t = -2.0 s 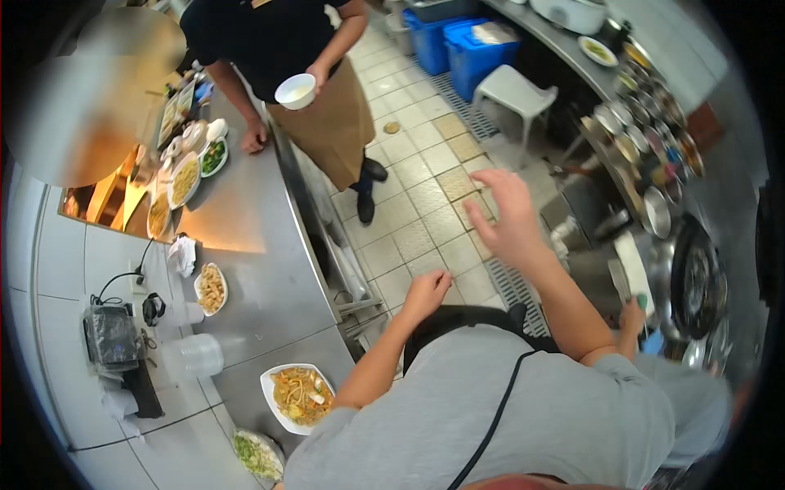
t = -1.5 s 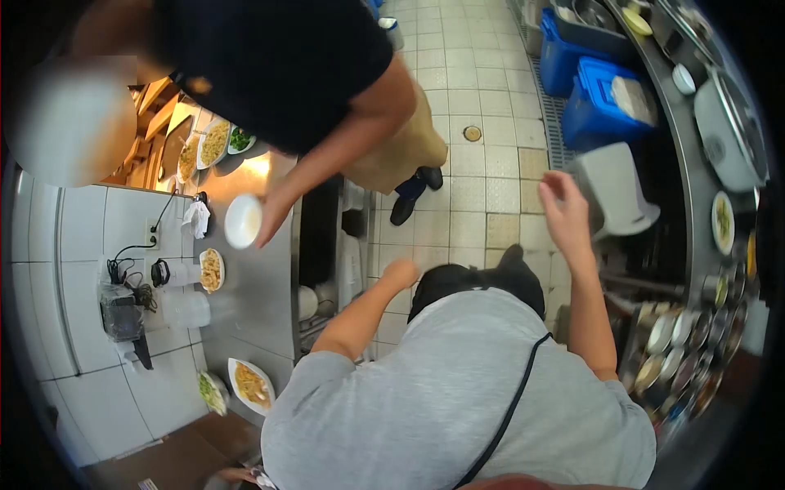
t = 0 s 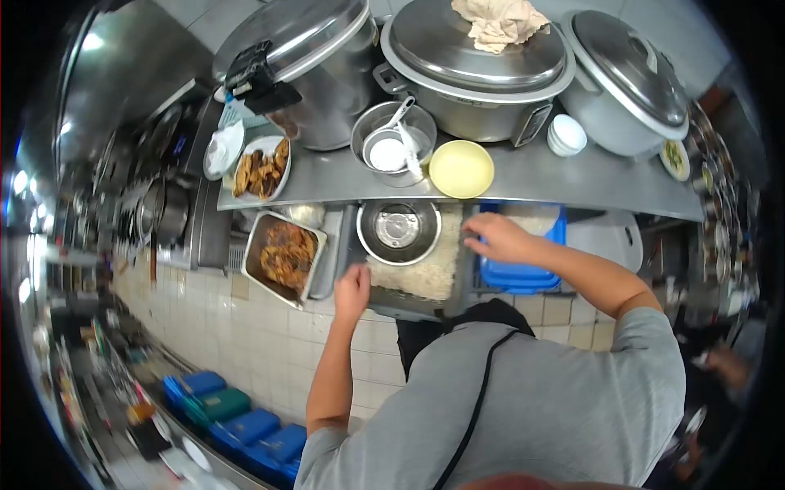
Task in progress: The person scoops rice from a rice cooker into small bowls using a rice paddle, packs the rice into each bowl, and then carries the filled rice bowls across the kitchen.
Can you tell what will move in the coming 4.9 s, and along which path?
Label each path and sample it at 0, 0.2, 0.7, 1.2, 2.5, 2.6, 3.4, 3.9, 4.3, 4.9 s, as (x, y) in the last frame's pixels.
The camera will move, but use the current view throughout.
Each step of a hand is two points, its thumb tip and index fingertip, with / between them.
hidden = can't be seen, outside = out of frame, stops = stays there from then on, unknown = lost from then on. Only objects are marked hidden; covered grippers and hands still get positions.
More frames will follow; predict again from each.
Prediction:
hinged rice cooker lid: (292, 37) (292, 37) (288, 26) outside outside stops
white rice paddle: (392, 121) (392, 121) (392, 121) (392, 121) (380, 129) (379, 130) (408, 154) (385, 132) outside (316, 50)
small metal bowl: (388, 152) (388, 152) (388, 152) (388, 152) (388, 155) (387, 156) (383, 142) (320, 43) (212, 52) (235, 47)
left hand: (366, 269)/(365, 275) (271, 139)/(260, 130) (234, 71)/(231, 40) outside (370, 141)/(365, 135) (369, 141)/(365, 134) (369, 133)/(364, 109) (294, 38)/(315, 32) (201, 34)/(216, 22) (243, 43)/(237, 36)
right hand: (469, 245)/(467, 233) (414, 217)/(417, 207) (405, 213)/(409, 207) (360, 195)/(364, 190) (394, 128)/(398, 126) (394, 130)/(398, 126) (401, 193)/(411, 189) (377, 172)/(389, 166) (293, 17)/(307, 13) (302, 65)/(303, 65)

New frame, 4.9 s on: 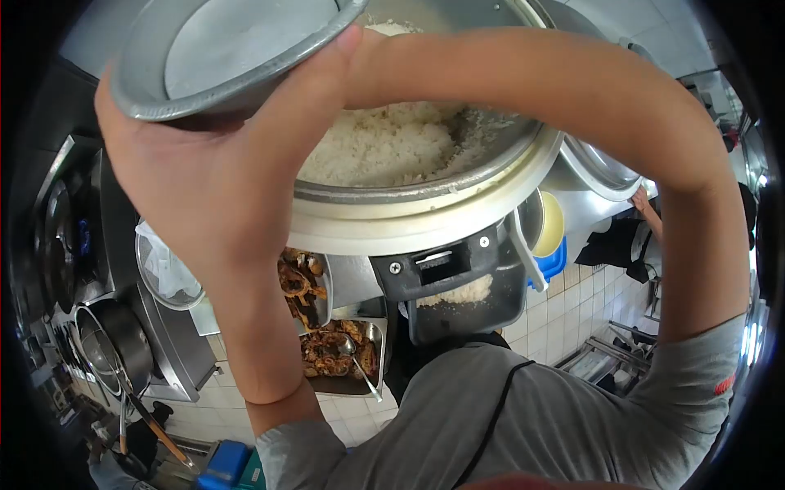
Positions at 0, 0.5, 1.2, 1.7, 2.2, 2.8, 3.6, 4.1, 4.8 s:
white rice paddle: (468, 91) (373, 118) outside (381, 69) (380, 125) outside outside outside outside
small metal bowl: (239, 49) (250, 26) (347, 51) (281, 38) (286, 38) (302, 36) (310, 23) (298, 12) (293, 8)
left hand: (321, 35)/outside (350, 37)/outside (399, 100)/(270, 12) (369, 58)/(248, 7) (385, 55)/(228, 0) (402, 65)/(215, 2) (387, 69)/(242, 1) (405, 69)/outside (426, 81)/outside
right hand: (330, 80)/(326, 79) (396, 98)/(385, 100) outside (321, 60)/(308, 57) (405, 106)/(383, 105) outside (490, 42)/outside (575, 49)/outside (531, 20)/outside

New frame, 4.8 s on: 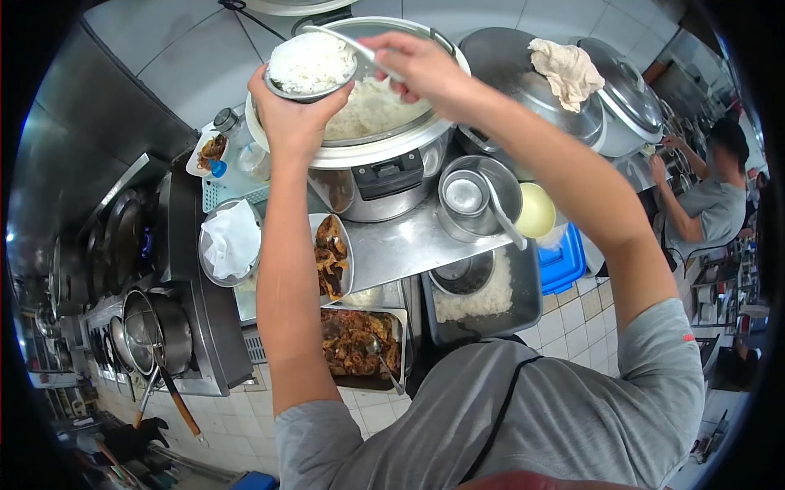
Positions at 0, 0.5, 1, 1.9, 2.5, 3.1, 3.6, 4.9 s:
white rice paddle: (343, 42) (320, 56) (327, 52) (344, 63) (424, 188) (433, 256) (449, 244) (411, 250)
small metal bowl: (310, 70) (314, 75) (316, 74) (332, 81) (356, 168) (418, 262) (411, 250) (411, 250)
left hand: (353, 85)/(279, 63) (352, 90)/(284, 65) (356, 94)/(293, 60) (380, 104)/(296, 64) (444, 201)/(329, 162) (449, 274)/(394, 260) (434, 276)/(387, 261) (409, 277)/(405, 279)
right hand: (377, 53)/(357, 45) (369, 50)/(342, 47) (397, 57)/(358, 47) (395, 80)/(373, 67) (495, 199)/(469, 174) (459, 277)/(446, 267) (469, 263)/(466, 250) (429, 257)/(419, 249)

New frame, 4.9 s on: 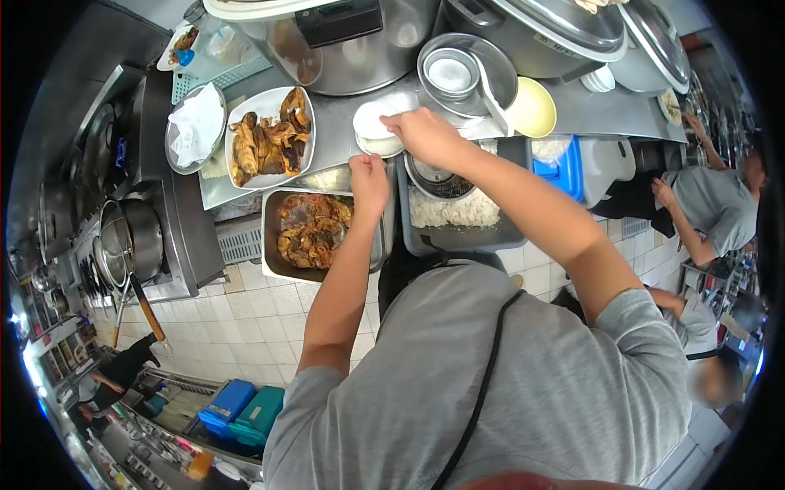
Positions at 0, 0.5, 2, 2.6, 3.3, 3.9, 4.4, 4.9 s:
white rice paddle: (377, 120) (376, 131) (380, 129) (390, 123) (387, 121) (385, 116) (387, 115) (422, 127)
left hand: (376, 155)/(371, 158) (374, 153)/(375, 154) (386, 153)/(391, 152) (386, 150)/(392, 153) (383, 146)/(389, 150) (384, 144)/(387, 148) (379, 143)/(381, 146) (395, 91)/(397, 93)
right hand: (396, 129)/(386, 122) (390, 138)/(390, 137) (390, 130)/(396, 134) (405, 128)/(409, 132) (402, 125)/(400, 125) (398, 134)/(386, 121) (398, 117)/(401, 125) (440, 150)/(428, 129)

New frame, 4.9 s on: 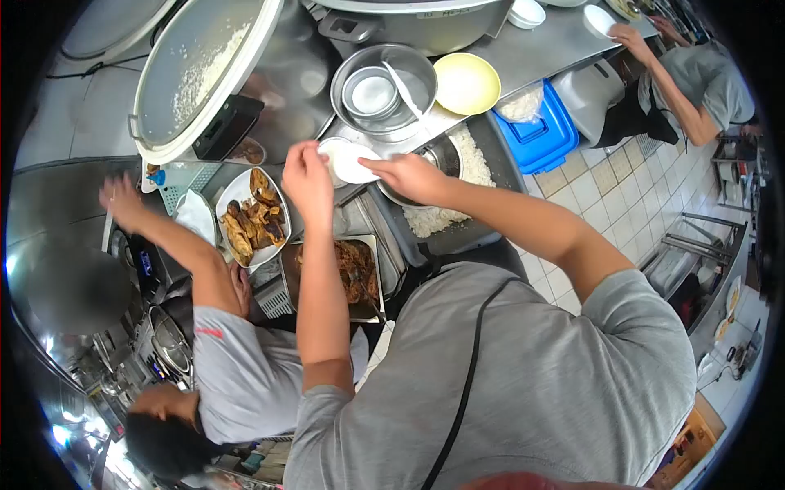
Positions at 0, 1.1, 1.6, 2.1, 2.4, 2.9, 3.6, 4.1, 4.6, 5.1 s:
white rice paddle: (357, 164) (499, 181) (487, 173) (480, 66) outside (205, 78) (238, 88) (224, 60) (212, 34) (225, 61)
small metal bowl: (372, 94) (382, 89) (369, 63) (335, 57) (155, 51) (124, 111) (138, 106) (142, 102) (147, 98) (135, 111)
left hand: (313, 148)/(319, 147) (366, 85)/(360, 74) (369, 74)/(351, 59) (302, 57)/(329, 44) (118, 66)/(147, 34) (140, 90)/(115, 110) (154, 86)/(126, 101) unknown
right hand: (383, 176)/(363, 163) (512, 203)/(503, 179) (505, 195)/(494, 171) (509, 90)/(485, 58) outside (205, 56)/(204, 56) (237, 80)/(241, 80) unknown

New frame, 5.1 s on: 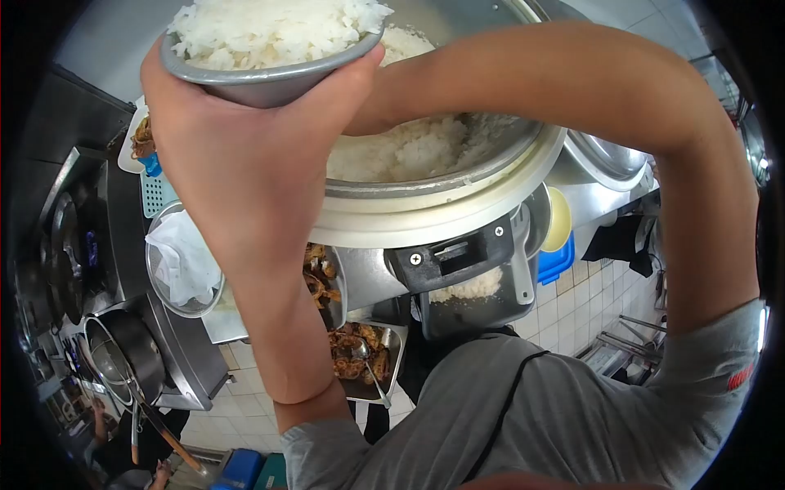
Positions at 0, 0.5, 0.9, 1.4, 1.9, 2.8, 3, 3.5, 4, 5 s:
white rice paddle: (395, 70) (389, 126) (424, 34) outside outside outside outside outside outside outside
small metal bowl: (272, 51) (270, 44) (274, 34) (301, 33) (291, 26) (321, 31) (332, 33) (316, 34) (326, 31) (274, 33)
left hand: (423, 54)/outside (388, 47)/(269, 1) (398, 42)/(227, 5) (398, 87)/(264, 30) (418, 68)/outside (452, 98)/outside (446, 110)/outside (452, 114)/outside (448, 111)/outside (393, 67)/(178, 21)
right hand: (349, 107)/(340, 104) (413, 111)/(397, 109) (494, 20)/(484, 17) (436, 105)/(425, 74) (466, 103)/(384, 7) (583, 38)/outside (532, 88)/(505, 46) (498, 58)/outside (514, 35)/outside (449, 75)/(369, 17)

